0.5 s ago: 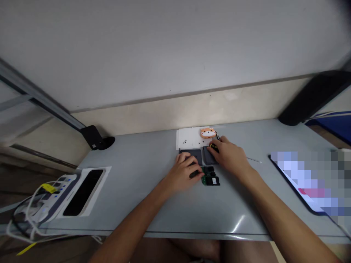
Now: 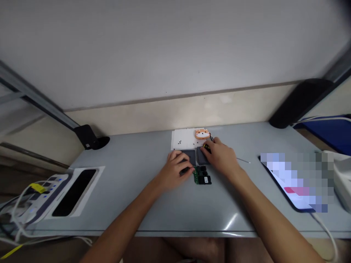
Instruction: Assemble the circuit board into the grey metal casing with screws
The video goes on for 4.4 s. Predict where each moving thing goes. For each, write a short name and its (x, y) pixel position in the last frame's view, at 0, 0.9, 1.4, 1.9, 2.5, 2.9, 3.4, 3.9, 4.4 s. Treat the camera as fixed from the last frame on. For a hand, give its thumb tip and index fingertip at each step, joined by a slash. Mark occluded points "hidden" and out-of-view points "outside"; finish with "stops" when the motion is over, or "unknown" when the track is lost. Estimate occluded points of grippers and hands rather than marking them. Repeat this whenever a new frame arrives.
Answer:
black and yellow screwdriver: (207, 148) (208, 147) (298, 191) (314, 213) (295, 189) (298, 204) (216, 134) (220, 136) (213, 138)
smartphone with lit screen: (287, 182) (287, 182) (286, 176) (289, 182) (275, 164) stops
left hand: (192, 167)/(191, 171) (168, 148)/(169, 152) (166, 148)/(167, 152) (166, 148)/(167, 153) (167, 148)/(168, 154) (168, 149)/(168, 155) (170, 150)/(172, 154) (172, 152)/(175, 148) (171, 153)/(174, 147)
right hand: (203, 147)/(205, 148) (204, 147)/(204, 146) (271, 181)/(275, 167) (293, 201)/(304, 192) (277, 179)/(284, 172) (273, 197)/(273, 185) (204, 130)/(200, 137) (222, 124)/(220, 134) (217, 121)/(211, 136)

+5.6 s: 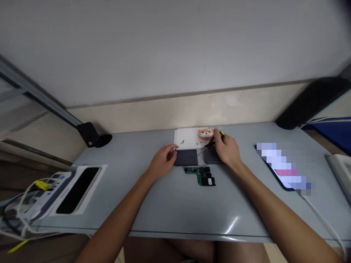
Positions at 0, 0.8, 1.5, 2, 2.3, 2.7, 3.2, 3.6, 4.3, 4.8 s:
green circuit board: (203, 175) (203, 175) (203, 175) (203, 175) (203, 175) (203, 175) (203, 175) (203, 175) (197, 174) (192, 156)
black and yellow screwdriver: (212, 142) (211, 144) (211, 145) (212, 143) (213, 143) (237, 129) (217, 150) (213, 165) (209, 176) (203, 162)
grey casing cover with red lettering: (212, 156) (212, 156) (212, 156) (212, 156) (212, 156) (212, 156) (215, 157) (220, 150) stops
left hand: (175, 152)/(179, 149) (174, 153)/(179, 150) (174, 153)/(180, 151) (174, 153)/(180, 152) (174, 154)/(180, 152) (174, 155)/(180, 153) (175, 155)/(181, 154) (175, 155)/(181, 153) (171, 154)/(174, 155) (173, 155)/(177, 153)
right hand: (213, 128)/(215, 144) (212, 127)/(214, 143) (212, 127)/(211, 142) (214, 124)/(212, 140) (215, 123)/(212, 140) (229, 120)/(227, 129) (209, 154)/(207, 155) (211, 174)/(198, 163) (205, 179)/(195, 172) (199, 163)/(192, 157)

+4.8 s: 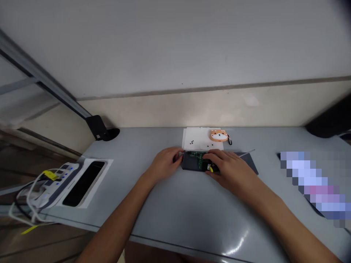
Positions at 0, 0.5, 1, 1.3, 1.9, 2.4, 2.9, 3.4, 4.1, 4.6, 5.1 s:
green circuit board: (202, 160) (201, 163) (201, 165) (201, 166) (204, 167) stops
black and yellow screwdriver: (214, 168) (214, 169) (215, 172) (218, 169) (254, 146) (231, 141) (232, 141) (237, 142) (241, 143) (241, 145) (233, 150)
left hand: (181, 156)/(186, 155) (183, 157)/(188, 155) (183, 158)/(184, 161) (179, 158)/(182, 156) (203, 174)/(206, 158) (204, 174)/(207, 160) (204, 175)/(207, 160) (204, 175)/(207, 160) (204, 175)/(208, 161) (200, 165)/(202, 155) (198, 159)/(200, 161)
right hand: (209, 169)/(202, 161) (207, 171)/(201, 162) (207, 173)/(201, 167) (208, 171)/(200, 163) (283, 131)/(255, 142) (233, 132)/(228, 138) (236, 131)/(232, 139) (245, 128)/(237, 139) (254, 126)/(241, 140) (258, 126)/(242, 141) (249, 130)/(235, 145)

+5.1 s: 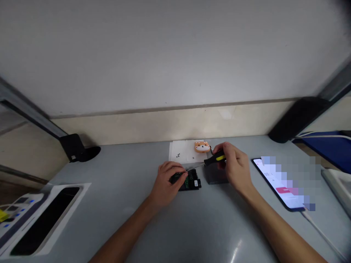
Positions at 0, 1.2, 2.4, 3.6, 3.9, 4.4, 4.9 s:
black and yellow screwdriver: (212, 160) (209, 162) (205, 160) (202, 164) (202, 164) stops
left hand: (184, 171)/(186, 174) (182, 172)/(185, 174) (191, 187)/(191, 168) (192, 187)/(192, 172) stops
right hand: (222, 142)/(214, 155) (218, 144)/(211, 158) (207, 151)/(205, 154) (202, 157)/(200, 158) (202, 157)/(200, 159) (201, 157)/(200, 159) (199, 160)/(197, 160)

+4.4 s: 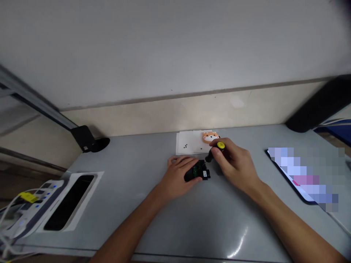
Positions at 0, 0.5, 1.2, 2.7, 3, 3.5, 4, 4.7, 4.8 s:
black and yellow screwdriver: (211, 155) (210, 155) (210, 155) (210, 149) (215, 149) (215, 148) (215, 151) (219, 147) (215, 145)
left hand: (200, 177)/(200, 162) (200, 176)/(201, 162) (199, 176)/(200, 166) (199, 175)/(198, 172) stops
right hand: (212, 148)/(210, 149) (210, 150)/(206, 150) (209, 149)/(209, 152) (210, 132)/(210, 145) (211, 131)/(207, 143) (210, 133)/(210, 145) (207, 137)/(212, 146) (218, 126)/(215, 138) (223, 124)/(211, 132)

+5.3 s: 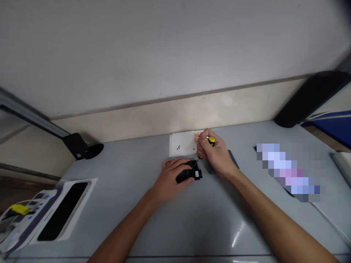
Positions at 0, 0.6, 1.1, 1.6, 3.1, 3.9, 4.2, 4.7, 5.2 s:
black and yellow screwdriver: (206, 149) (204, 151) (200, 152) (201, 150) (195, 154) (208, 136) (206, 139) (197, 145) (196, 145)
left hand: (191, 176)/(192, 172) (191, 176)/(192, 171) (191, 176)/(192, 172) (192, 176)/(192, 172) (193, 177)/(192, 173) (194, 178)/(194, 172) (181, 167)/(187, 163) (177, 161)/(178, 159) (175, 159)/(178, 159)
right hand: (200, 132)/(204, 145) (194, 135)/(204, 145) (195, 134)/(199, 143) (201, 132)/(200, 141) (190, 141)/(197, 144) (211, 123)/(210, 136) (207, 126)/(208, 139) (202, 127)/(197, 140) (200, 129)/(196, 141)

